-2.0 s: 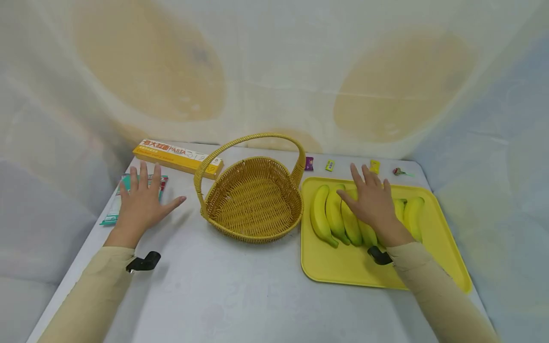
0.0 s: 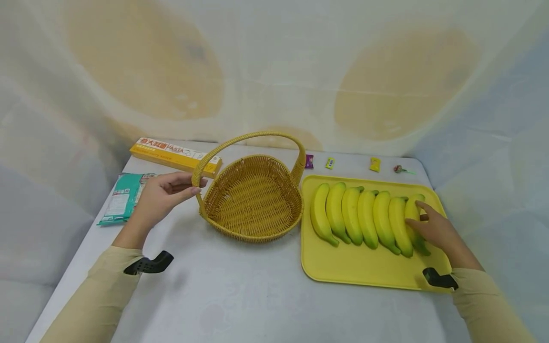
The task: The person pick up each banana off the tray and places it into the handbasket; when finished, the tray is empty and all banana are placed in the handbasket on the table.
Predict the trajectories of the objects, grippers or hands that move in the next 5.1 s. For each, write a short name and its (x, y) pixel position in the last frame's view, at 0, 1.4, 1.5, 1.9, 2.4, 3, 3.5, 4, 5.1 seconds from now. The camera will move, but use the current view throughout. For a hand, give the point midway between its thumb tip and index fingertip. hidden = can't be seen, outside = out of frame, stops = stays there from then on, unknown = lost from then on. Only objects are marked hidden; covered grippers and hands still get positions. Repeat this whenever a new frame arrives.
yellow banana: (413, 221) (370, 206) (362, 205) (330, 209) (280, 198) (246, 202) (233, 210) stops
right hand: (413, 209) (371, 202) (365, 202) (331, 204) (279, 192) (243, 196) (232, 202) (232, 205) (310, 203)

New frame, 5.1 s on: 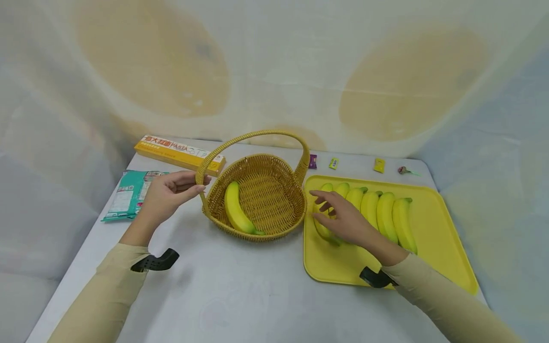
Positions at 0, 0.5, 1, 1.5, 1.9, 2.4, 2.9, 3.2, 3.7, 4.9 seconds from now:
yellow banana: (401, 224) (402, 225) (402, 225) (400, 219) (372, 217) (328, 218) (287, 200) (273, 195) (258, 199) (251, 205)
right hand: (313, 203) (376, 205) (402, 215) (401, 208) (371, 207) (328, 209) (285, 193) (267, 186) (252, 191) (271, 194)

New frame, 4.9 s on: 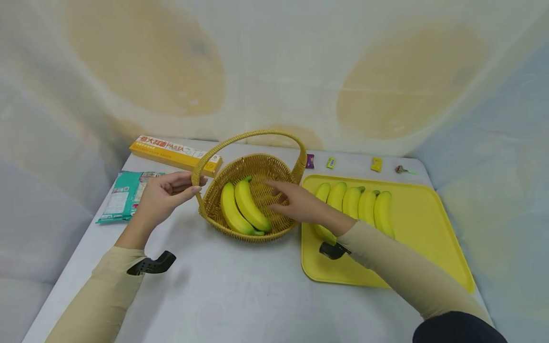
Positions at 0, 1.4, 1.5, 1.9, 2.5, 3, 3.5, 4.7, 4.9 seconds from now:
yellow banana: (383, 214) (385, 217) (382, 215) (359, 217) (309, 211) (275, 194) (266, 194) stops
right hand: (268, 194) (384, 213) (383, 211) (362, 213) (307, 203) (269, 187) (260, 189) (278, 189) (300, 194)

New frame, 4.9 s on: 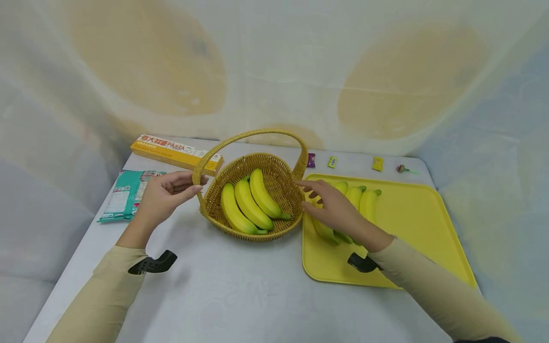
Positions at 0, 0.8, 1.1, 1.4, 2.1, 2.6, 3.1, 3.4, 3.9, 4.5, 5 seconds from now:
yellow banana: (367, 207) (368, 217) (369, 214) (361, 211) (307, 208) (266, 196) (240, 203) (227, 207) stops
right hand: (301, 193) (369, 207) (371, 204) (363, 205) (306, 199) (260, 186) (232, 195) (224, 203) (231, 202) (283, 206) (348, 199)

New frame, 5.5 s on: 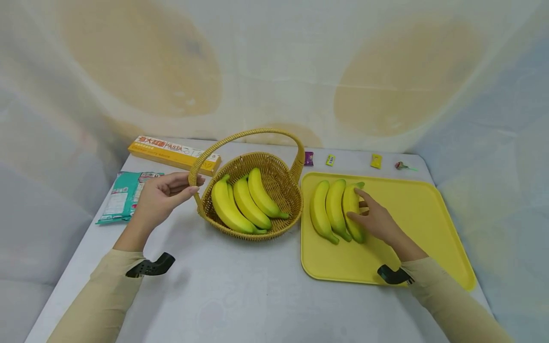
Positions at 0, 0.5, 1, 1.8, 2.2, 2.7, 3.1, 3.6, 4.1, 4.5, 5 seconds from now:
yellow banana: (351, 211) (348, 211) (316, 213) (260, 195) (243, 200) stops
right hand: (352, 200) (349, 202) (315, 204) (254, 186) (241, 191) (239, 193) (253, 195) (307, 205) (335, 203) (339, 203) (341, 207)

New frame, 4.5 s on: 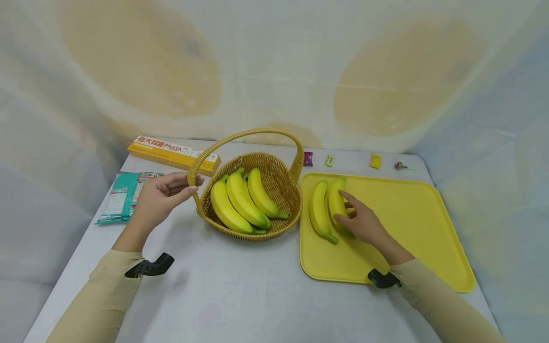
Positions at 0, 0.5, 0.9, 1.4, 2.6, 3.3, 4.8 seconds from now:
yellow banana: (336, 204) (339, 209) (313, 211) (275, 193) (255, 192) stops
right hand: (338, 203) (340, 207) (317, 209) (273, 187) (260, 187) (309, 200) (328, 205)

